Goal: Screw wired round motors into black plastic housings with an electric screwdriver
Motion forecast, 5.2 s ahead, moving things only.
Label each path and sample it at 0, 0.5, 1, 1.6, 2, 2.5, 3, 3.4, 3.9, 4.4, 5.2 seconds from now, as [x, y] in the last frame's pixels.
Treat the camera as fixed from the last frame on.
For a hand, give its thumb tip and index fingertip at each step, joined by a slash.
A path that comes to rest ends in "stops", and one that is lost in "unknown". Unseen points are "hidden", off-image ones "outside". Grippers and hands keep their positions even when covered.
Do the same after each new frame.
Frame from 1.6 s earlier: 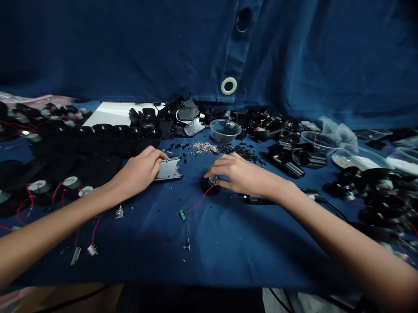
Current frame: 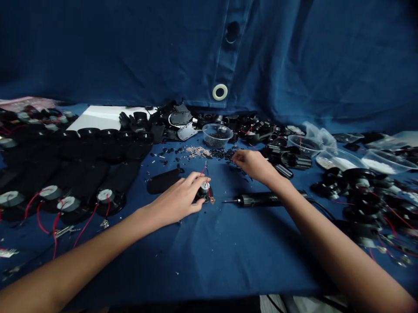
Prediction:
left hand: [202, 199]/[211, 181] [204, 194]/[213, 176] [209, 203]/[215, 183] [202, 206]/[207, 187] [203, 206]/[208, 187] [203, 206]/[207, 187] [203, 207]/[207, 188] [202, 205]/[207, 187] [202, 195]/[209, 182] [203, 196]/[212, 178] [211, 173]/[211, 175]
right hand: [235, 161]/[233, 162] [235, 170]/[233, 170] [208, 201]/[206, 199] [213, 203]/[203, 199] [213, 207]/[208, 202] [212, 201]/[206, 200] [208, 203]/[206, 204] [208, 204]/[206, 209] [214, 204]/[204, 192] [226, 192]/[218, 180] [226, 175]/[220, 172]

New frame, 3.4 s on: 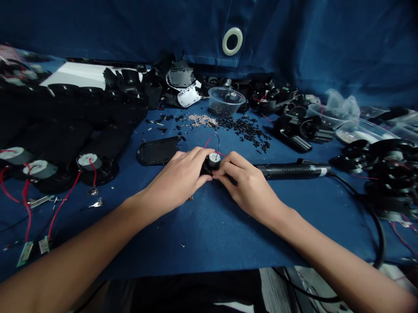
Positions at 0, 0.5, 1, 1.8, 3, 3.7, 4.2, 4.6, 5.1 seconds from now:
wired round motor in black mount: [213, 163] [215, 156] [217, 156] [219, 157] [224, 154] [226, 147] [225, 150] [222, 145] [221, 145]
left hand: [209, 176]/[217, 155] [209, 165]/[219, 150] [211, 166]/[223, 145] [224, 135]/[223, 139] [224, 162]/[224, 149] [227, 158]/[227, 157] [217, 159]/[227, 157] [198, 115]/[201, 117] [196, 118]/[193, 120]
right hand: [219, 174]/[216, 180] [227, 173]/[215, 158] [241, 160]/[231, 146] [244, 138]/[235, 136] [241, 151]/[231, 147] [237, 159]/[226, 156] [234, 159]/[230, 160] [233, 151]/[231, 155] [277, 159]/[275, 151]

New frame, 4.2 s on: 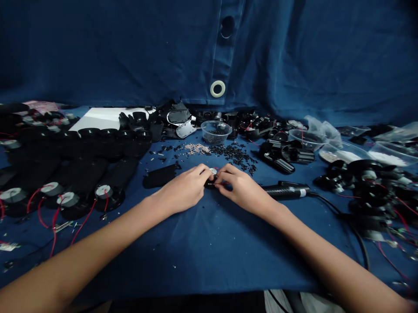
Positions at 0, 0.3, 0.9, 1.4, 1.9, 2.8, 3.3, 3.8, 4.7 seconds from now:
black electric screwdriver: [277, 191] [277, 191] [277, 191] [270, 191] [278, 187] [290, 181] [274, 179] [272, 183] [268, 190]
left hand: [205, 186]/[213, 183] [191, 147]/[194, 148] [191, 148]/[189, 149] [187, 147]/[188, 150] [194, 148]/[197, 147] [214, 194]/[217, 196] [218, 196]/[217, 193] [205, 185]/[211, 178] [222, 176]/[222, 175]
right hand: [220, 185]/[217, 186] [218, 178]/[218, 181] [252, 184]/[254, 177] [260, 182]/[302, 181] [270, 179]/[311, 180] [288, 176]/[293, 168] [277, 172]/[275, 179] unknown

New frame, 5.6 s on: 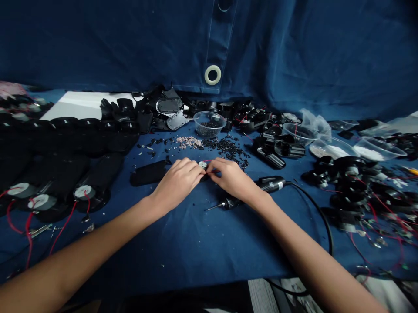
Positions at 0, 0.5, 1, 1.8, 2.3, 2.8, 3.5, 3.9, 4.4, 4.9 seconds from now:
wired round motor in black mount: [202, 169] [204, 171] [202, 168] [201, 173] [202, 175] [203, 181] stops
black electric screwdriver: [256, 190] [256, 190] [256, 190] [249, 193] [262, 191] [328, 160] [263, 161] [251, 162] [245, 163] [239, 162]
left hand: [202, 176]/[204, 175] [205, 179]/[205, 177] [202, 177]/[202, 175] [199, 179]/[204, 179] [199, 179]/[204, 180] [200, 185]/[205, 187] stops
right hand: [213, 173]/[209, 175] [216, 174]/[211, 176] [212, 172]/[207, 176] [243, 178]/[288, 179] [262, 178]/[268, 180] [372, 133]/[340, 140] [270, 143]/[273, 141] [253, 145]/[258, 142] [247, 144]/[252, 145] [240, 145]/[248, 144]

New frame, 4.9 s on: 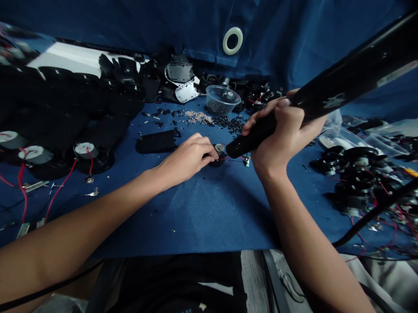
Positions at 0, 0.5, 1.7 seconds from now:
black electric screwdriver: [310, 101] [294, 91] [321, 102]
right hand: [283, 103]/[293, 103] [262, 90]/[262, 84] [343, 70]/[311, 93]

